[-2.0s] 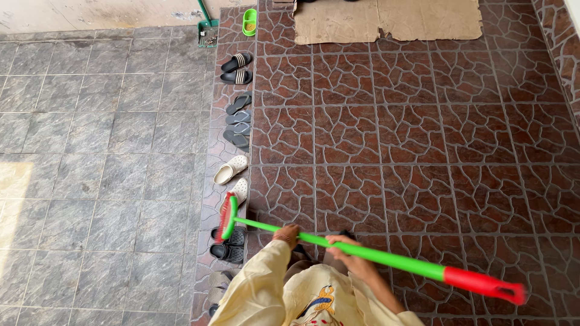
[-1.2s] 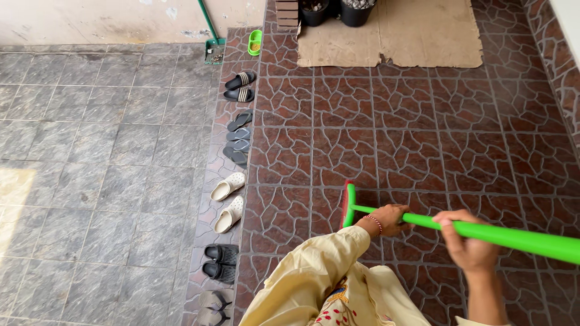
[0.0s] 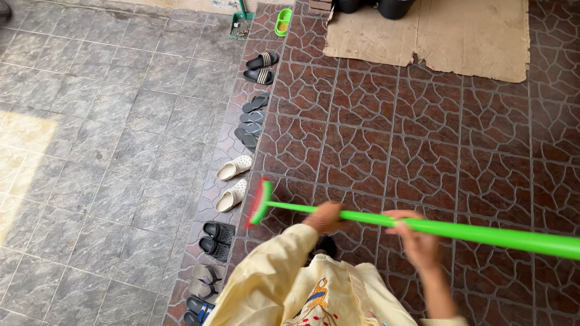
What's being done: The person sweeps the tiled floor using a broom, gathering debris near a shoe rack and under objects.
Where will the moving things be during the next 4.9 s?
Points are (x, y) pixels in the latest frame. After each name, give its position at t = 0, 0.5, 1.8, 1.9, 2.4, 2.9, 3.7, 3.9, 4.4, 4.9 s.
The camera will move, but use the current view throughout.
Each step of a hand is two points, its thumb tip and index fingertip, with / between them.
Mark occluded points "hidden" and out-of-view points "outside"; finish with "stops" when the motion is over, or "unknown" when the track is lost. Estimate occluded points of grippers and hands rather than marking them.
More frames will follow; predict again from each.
green and red broom: (359, 216) (412, 219) (389, 212) (403, 213) (380, 208) (323, 202) (392, 194) (393, 199) (360, 208) (323, 201)
left hand: (347, 222)/(342, 215) (414, 229)/(409, 220) (382, 221)/(370, 214) (397, 222)/(384, 214) (375, 215)/(370, 209) (318, 208)/(312, 203) (390, 209)/(382, 201) (399, 213)/(393, 206) (349, 214)/(345, 210) (315, 206)/(308, 201)
right hand: (400, 222)/(393, 217) (429, 217)/(425, 215) (435, 207)/(421, 209) (440, 208)/(430, 208) (408, 203)/(400, 207) (345, 198)/(338, 199) (425, 176)/(419, 182) (405, 181)/(403, 185) (391, 203)/(384, 206) (350, 204)/(345, 202)

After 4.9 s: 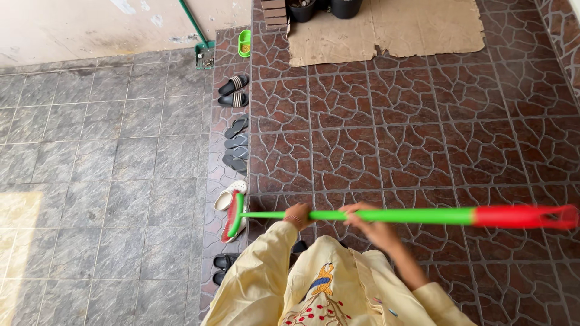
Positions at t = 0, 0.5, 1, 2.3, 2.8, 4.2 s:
green and red broom: (324, 216) (396, 204) (368, 203) (402, 182) (392, 180) (400, 153)
left hand: (317, 220)/(310, 216) (402, 214)/(394, 206) (369, 212)/(361, 206) (405, 195)/(395, 186) (391, 190)/(387, 183) (399, 170)/(382, 169)
right hand: (351, 215)/(345, 214) (409, 198)/(408, 198) (386, 194)/(384, 200) (429, 170)/(427, 171) (408, 172)/(409, 172) (430, 129)/(428, 130)

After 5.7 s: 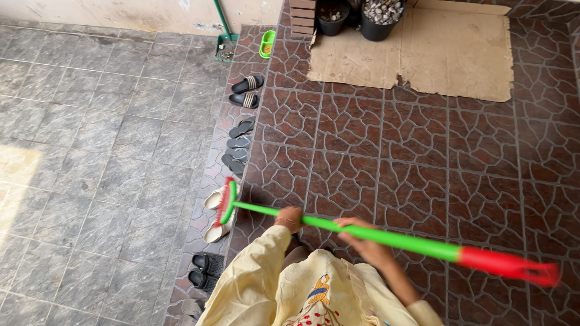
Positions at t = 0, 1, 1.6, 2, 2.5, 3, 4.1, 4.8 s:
green and red broom: (318, 223) (372, 200) (337, 192) (337, 185) (305, 187) (341, 173) (338, 186) (362, 178)
left hand: (309, 226)/(299, 219) (374, 213)/(372, 202) (335, 203)/(328, 196) (334, 196)/(330, 188) (299, 196)/(296, 190) (335, 187)/(331, 181) (332, 196)/(333, 188) (348, 189)/(348, 182)
right hand: (341, 235)/(339, 229) (384, 200)/(386, 194) (352, 189)/(353, 183) (351, 178)/(353, 176) (321, 187)/(319, 183) (369, 159)/(363, 162) (355, 179)/(357, 181) (411, 160)/(405, 177)

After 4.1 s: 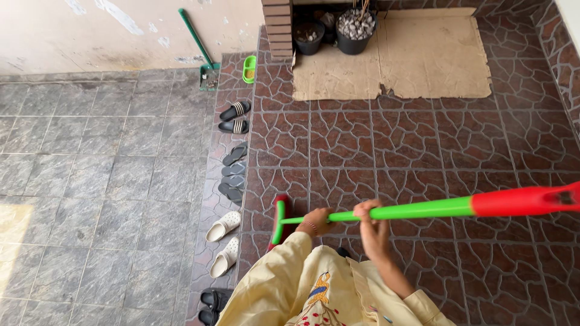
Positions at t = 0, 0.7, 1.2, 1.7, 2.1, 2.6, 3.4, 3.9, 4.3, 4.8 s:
green and red broom: (342, 216) (365, 208) (385, 204) (355, 208) (315, 221) (391, 204) (344, 225) (358, 220) (428, 220) (359, 218)
left hand: (337, 224)/(336, 215) (352, 216)/(350, 208) (385, 212)/(389, 202) (342, 215)/(344, 210) (300, 223)/(299, 216) (374, 211)/(374, 202) (327, 228)/(327, 222) (341, 228)/(341, 220) (420, 228)/(414, 216) (345, 224)/(345, 216)
right hand: (359, 212)/(361, 214) (413, 192)/(410, 208) (397, 193)/(398, 203) (385, 191)/(383, 206) (342, 219)/(340, 225) (462, 192)/(455, 213) (375, 222)/(370, 230) (422, 212)/(413, 224) (511, 217)/(502, 231) (400, 208)/(395, 220)

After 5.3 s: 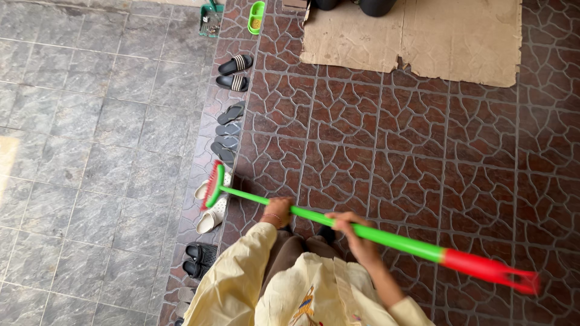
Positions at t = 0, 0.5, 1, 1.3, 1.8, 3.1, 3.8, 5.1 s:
green and red broom: (309, 215) (452, 213) (406, 193) (361, 185) (303, 156) (351, 113) (353, 100) (362, 86)
left hand: (292, 215)/(291, 207) (436, 217)/(438, 204) (393, 198)/(393, 189) (352, 187)/(351, 180) (290, 157)/(291, 153) (344, 130)/(345, 125) (330, 118)/(328, 111) (345, 105)/(345, 101)
right hand: (340, 221)/(335, 228) (574, 223)/(558, 247) (471, 191)/(463, 204) (400, 185)/(394, 195) (326, 147)/(322, 155) (385, 82)/(379, 99) (400, 70)/(394, 83) (397, 53)/(397, 68)

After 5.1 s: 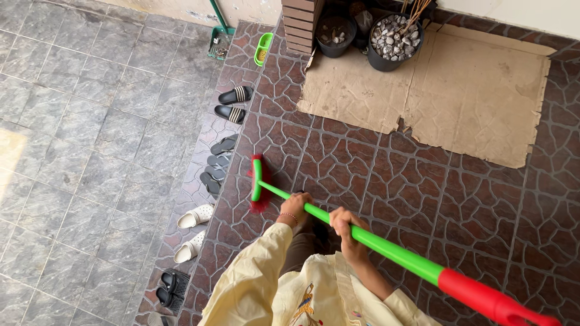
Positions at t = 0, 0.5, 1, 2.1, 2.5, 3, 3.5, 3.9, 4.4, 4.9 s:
green and red broom: (317, 212) (325, 186) (422, 173) (312, 143) (367, 120) (469, 102) (371, 119) (331, 117) (378, 47) (321, 72)
left hand: (309, 207)/(310, 203) (312, 191)/(304, 185) (418, 186)/(412, 179) (304, 151)/(303, 147) (354, 136)/(338, 136) (453, 126)/(447, 118) (354, 133)/(353, 128) (319, 132)/(313, 121) (372, 73)/(365, 76) (316, 94)/(314, 86)
right hand: (339, 220)/(341, 230) (366, 179)/(360, 189) (488, 161)/(482, 181) (330, 130)/(330, 138) (423, 96)/(421, 115) (559, 57)/(542, 85) (411, 94)/(402, 108) (355, 107)/(356, 114) outside/(415, 11) (340, 31)/(337, 48)

